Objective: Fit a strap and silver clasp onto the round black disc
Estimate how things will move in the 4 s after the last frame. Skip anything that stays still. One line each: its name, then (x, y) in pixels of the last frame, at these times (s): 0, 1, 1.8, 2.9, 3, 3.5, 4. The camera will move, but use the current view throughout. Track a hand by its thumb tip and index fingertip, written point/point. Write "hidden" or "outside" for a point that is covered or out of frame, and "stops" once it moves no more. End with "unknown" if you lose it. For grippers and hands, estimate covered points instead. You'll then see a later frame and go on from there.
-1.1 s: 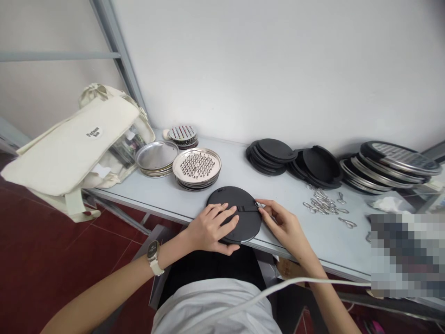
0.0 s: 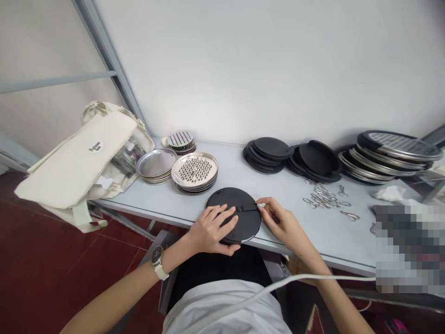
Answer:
left hand: (237, 245)/(238, 218) (237, 245)/(238, 218) (237, 245)/(239, 218) (238, 218)/(231, 204) (246, 206)/(236, 200) (253, 197)/(246, 199) (253, 197)/(246, 198)

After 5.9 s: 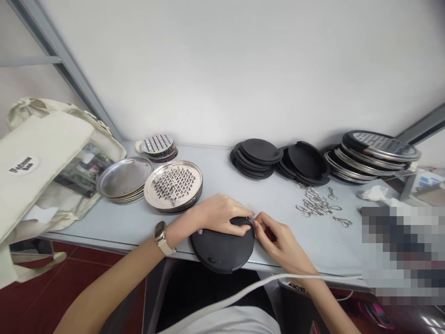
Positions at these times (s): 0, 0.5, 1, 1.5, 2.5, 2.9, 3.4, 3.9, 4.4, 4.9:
right hand: (255, 224)/(259, 235) (254, 226)/(264, 240) (254, 228)/(263, 240) (257, 227)/(268, 240) (253, 222)/(255, 231) (253, 223)/(258, 234) (252, 225)/(258, 235) (255, 225)/(256, 230) (253, 225)/(255, 231) (253, 224)/(259, 235)

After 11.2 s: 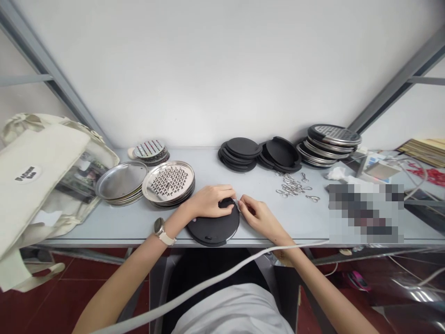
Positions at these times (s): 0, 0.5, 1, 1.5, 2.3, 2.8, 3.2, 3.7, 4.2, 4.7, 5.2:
right hand: (240, 202)/(246, 213) (240, 204)/(241, 213) (242, 201)/(246, 212) (242, 200)/(246, 211) (239, 206)/(247, 216) (240, 207)/(248, 216) (240, 206)/(249, 217) (241, 206)/(250, 216) (240, 208)/(248, 217) (248, 199)/(257, 211) (241, 202)/(245, 211)

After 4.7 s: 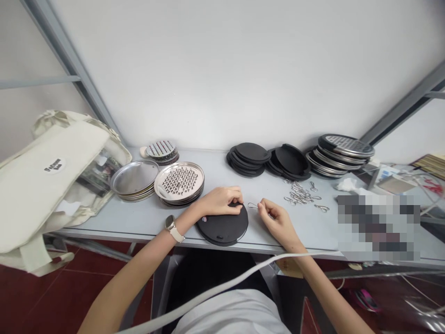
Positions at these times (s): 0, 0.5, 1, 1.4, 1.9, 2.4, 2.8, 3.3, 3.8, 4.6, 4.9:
silver clasp: (253, 206) (247, 207) (244, 207) (245, 207) (245, 206) (249, 201) (241, 198) (241, 201) (242, 200) (243, 200) (245, 199)
left hand: (241, 209)/(240, 208) (241, 209)/(246, 198) (241, 211)/(243, 203) (243, 210)/(242, 203) (243, 210)/(243, 205) (239, 206)/(244, 199) (239, 206)/(243, 197) (239, 206)/(242, 201) (239, 206)/(244, 200) stops
right hand: (257, 204)/(265, 217) (250, 207)/(253, 216) (249, 209)/(253, 219) (249, 210)/(253, 219) (249, 210)/(254, 219) (254, 206)/(257, 215) (245, 202)/(245, 210) (246, 204)/(246, 212) (244, 207)/(248, 213) (249, 203)/(249, 211) (251, 201)/(253, 209)

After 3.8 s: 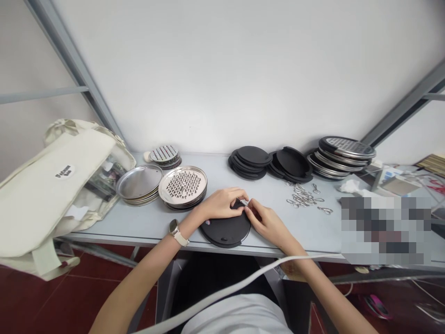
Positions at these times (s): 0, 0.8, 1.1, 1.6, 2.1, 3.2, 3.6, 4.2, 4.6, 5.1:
right hand: (247, 210)/(251, 216) (252, 206)/(253, 214) (254, 204)/(256, 212) (248, 205)/(247, 211) (249, 206)/(246, 211) (253, 204)/(252, 211) (247, 205)/(243, 207) (248, 205)/(246, 210) stops

